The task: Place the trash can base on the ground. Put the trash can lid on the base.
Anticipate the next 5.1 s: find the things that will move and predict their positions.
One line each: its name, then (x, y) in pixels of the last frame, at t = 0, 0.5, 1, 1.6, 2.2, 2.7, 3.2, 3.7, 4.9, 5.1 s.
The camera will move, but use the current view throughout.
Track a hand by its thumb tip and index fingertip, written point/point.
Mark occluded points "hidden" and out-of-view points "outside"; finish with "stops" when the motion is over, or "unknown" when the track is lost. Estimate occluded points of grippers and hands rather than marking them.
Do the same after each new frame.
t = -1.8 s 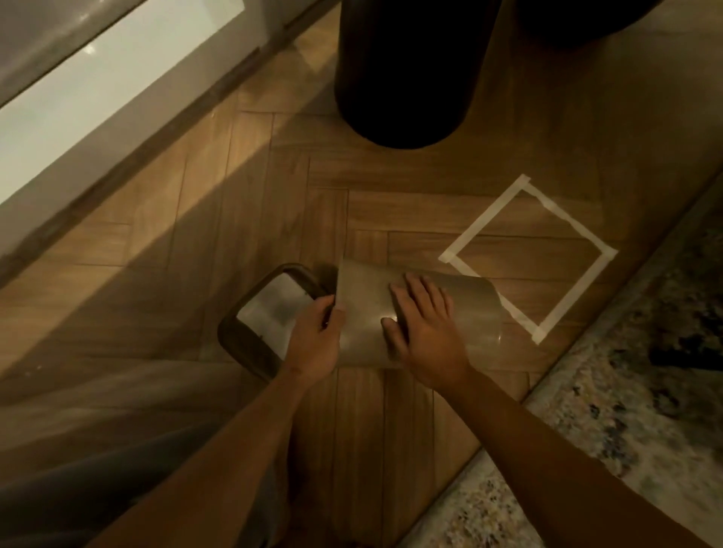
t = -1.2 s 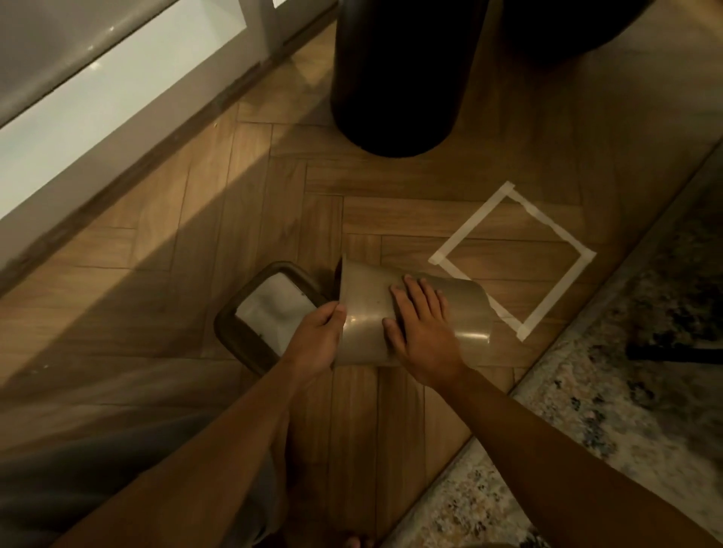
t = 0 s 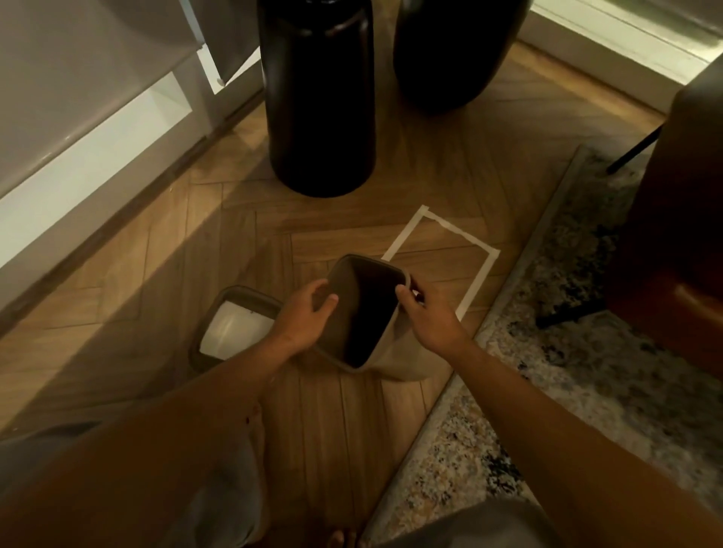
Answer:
beige plastic trash can base: (375, 320) (372, 317) (368, 306) (388, 337) (385, 392) stops
beige trash can lid with white swing flap: (237, 331) (237, 331) (237, 331) (237, 331) (237, 331) (237, 331) (231, 337) (234, 331) (251, 322) (313, 309)
left hand: (335, 294)/(327, 278) (332, 312)/(333, 282) (325, 285)/(329, 259) (342, 308)/(349, 283) (267, 306)/(264, 285) (184, 328)/(182, 315) (188, 363)/(192, 357) (198, 344)/(195, 343) (203, 260)/(197, 244) (250, 262)/(249, 253)
right hand: (399, 284)/(391, 276) (424, 280)/(424, 302) (418, 319)/(425, 286) (436, 360)/(444, 333) (370, 323)/(380, 287) (262, 312)/(265, 282) (234, 328)/(238, 310) (233, 351)/(235, 336) (292, 303)/(278, 302) (367, 285)/(348, 285)

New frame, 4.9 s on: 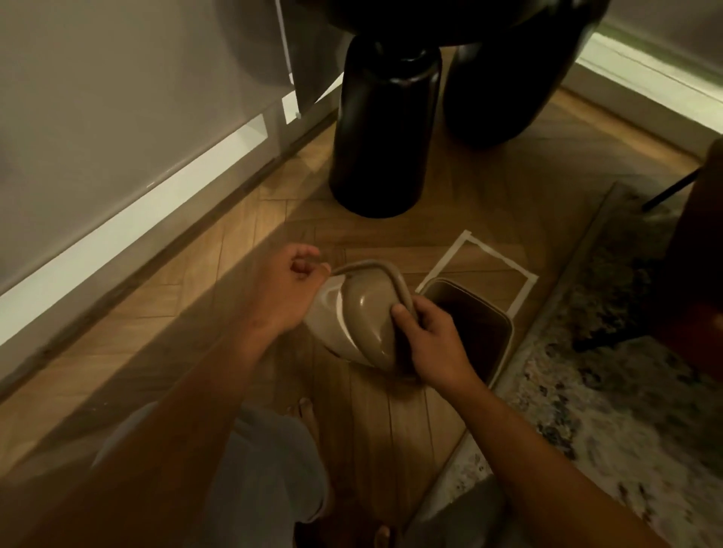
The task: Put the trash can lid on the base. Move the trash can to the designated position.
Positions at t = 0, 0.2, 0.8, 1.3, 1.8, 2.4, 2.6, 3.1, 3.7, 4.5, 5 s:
beige plastic trash can base: (469, 331) (469, 331) (469, 331) (469, 331) (469, 331) (469, 331) (469, 331) (469, 331) (469, 331) (436, 387) (437, 373)
beige trash can lid with white swing flap: (357, 316) (404, 310) (472, 305) (452, 335) (456, 338) (462, 335) (458, 335) (460, 333) (464, 331) (467, 338) (470, 321)
left hand: (328, 264)/(322, 251) (357, 268)/(352, 261) (450, 248)/(443, 257) (441, 284)/(432, 290) (451, 288)/(440, 294) (407, 307)/(415, 294) (411, 307)/(414, 309) (429, 284)/(425, 291) (437, 306)/(435, 279) (441, 359)/(419, 311) (442, 329)/(421, 294)
right hand: (395, 302)/(383, 301) (456, 292)/(440, 291) (548, 303)/(543, 301) (515, 335)/(501, 336) (505, 353)/(501, 352) (516, 346)/(500, 368) (515, 345)/(497, 368) (530, 330)/(519, 335) (454, 368)/(521, 314) (455, 396)/(508, 361) (467, 368)/(509, 347)

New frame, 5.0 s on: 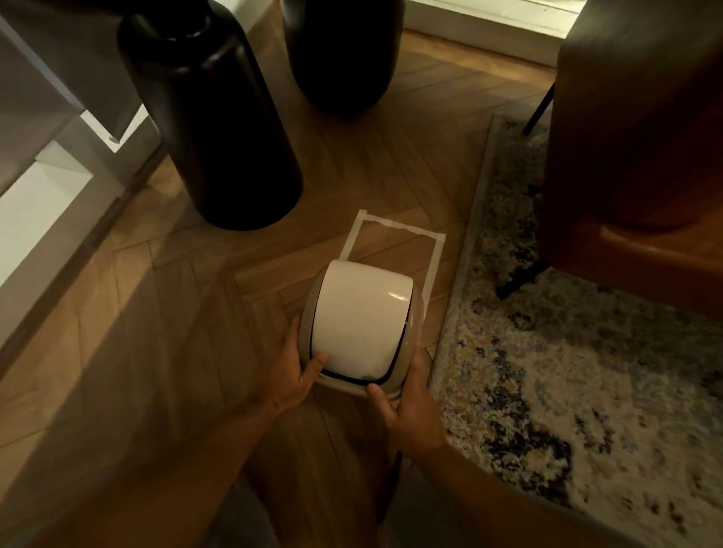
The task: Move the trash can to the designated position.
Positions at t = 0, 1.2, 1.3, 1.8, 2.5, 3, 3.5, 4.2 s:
beige plastic trash can base: (350, 390) (392, 256) (394, 248) (402, 209) (405, 201) (405, 202) (404, 206) (398, 242)
beige trash can lid with white swing flap: (360, 323) (409, 196) (411, 187) (422, 147) (422, 138) (422, 142) (422, 147) (416, 183)
left hand: (328, 346)/(301, 310) (380, 213)/(361, 186) (384, 203)/(364, 177) (400, 170)/(381, 137) (381, 147)/(374, 136) (369, 156)/(368, 142) (369, 162)/(367, 148) (359, 195)/(361, 178)
right hand: (367, 382)/(412, 336) (413, 237)/(451, 201) (415, 227)/(454, 192) (423, 187)/(459, 158) (463, 157)/(480, 152) (463, 169)/(454, 165) (462, 175)/(462, 161) (457, 214)/(462, 200)

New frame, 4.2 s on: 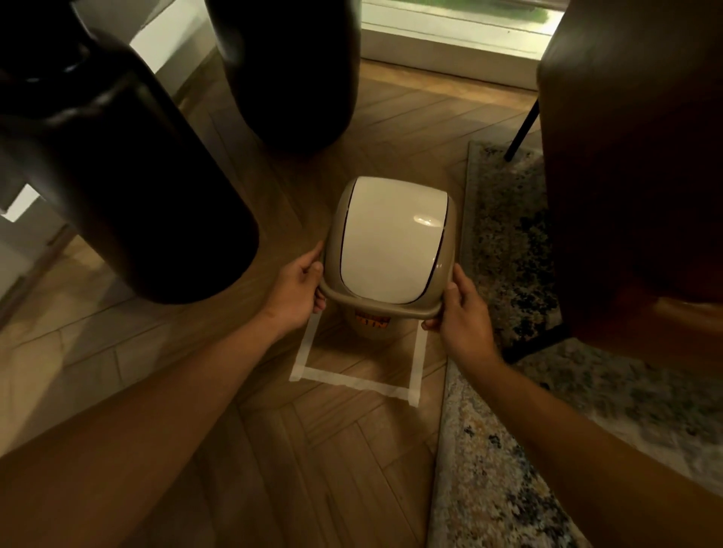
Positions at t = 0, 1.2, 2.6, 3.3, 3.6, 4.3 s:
beige plastic trash can base: (375, 323) (372, 349) (371, 335) stops
beige trash can lid with white swing flap: (391, 243) (387, 263) (387, 252) (387, 253) stops
left hand: (317, 264)/(319, 239) (332, 312)/(314, 265) (352, 305)/(323, 235) (355, 311)/(339, 223) (348, 314)/(335, 226) (350, 314)/(336, 231)
right hand: (449, 280)/(453, 259) (415, 326)/(439, 269) (400, 320)/(453, 255) (389, 328)/(444, 237) (390, 333)/(440, 240) (391, 332)/(437, 241)

